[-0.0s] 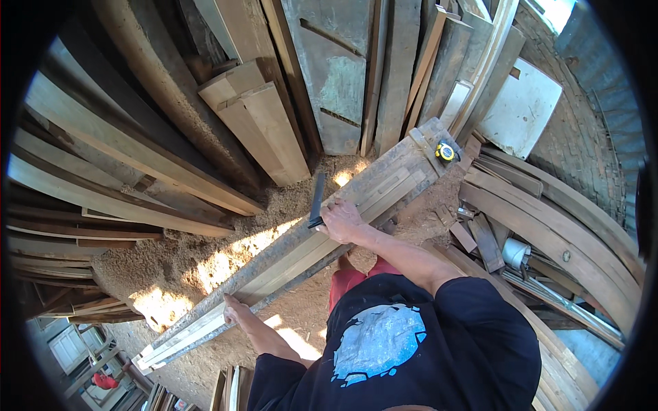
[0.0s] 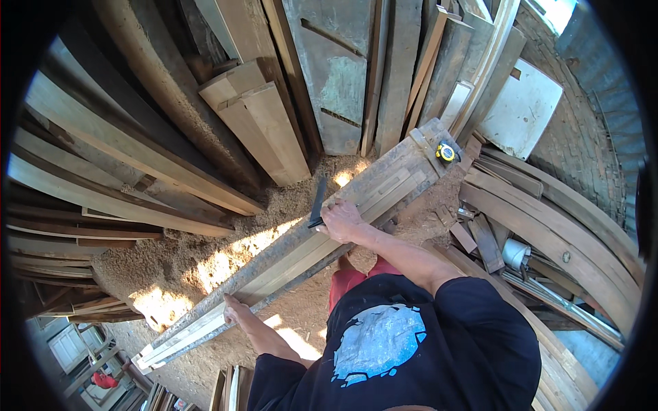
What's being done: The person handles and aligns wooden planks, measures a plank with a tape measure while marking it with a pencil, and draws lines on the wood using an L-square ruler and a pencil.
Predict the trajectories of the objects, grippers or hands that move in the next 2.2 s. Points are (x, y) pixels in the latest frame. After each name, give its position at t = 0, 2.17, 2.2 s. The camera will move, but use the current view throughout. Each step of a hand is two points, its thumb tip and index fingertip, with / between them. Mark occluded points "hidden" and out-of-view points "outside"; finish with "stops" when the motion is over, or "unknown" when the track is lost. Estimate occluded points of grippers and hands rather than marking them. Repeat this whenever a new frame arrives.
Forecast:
bunch of long pale wooden planks: (288, 267) (275, 274) (274, 273)
left hand: (223, 292)/(232, 319) (236, 308)/(249, 302) (236, 307)/(251, 304)
right hand: (320, 229)/(331, 218) (338, 255)/(333, 233) (334, 254)/(332, 232)

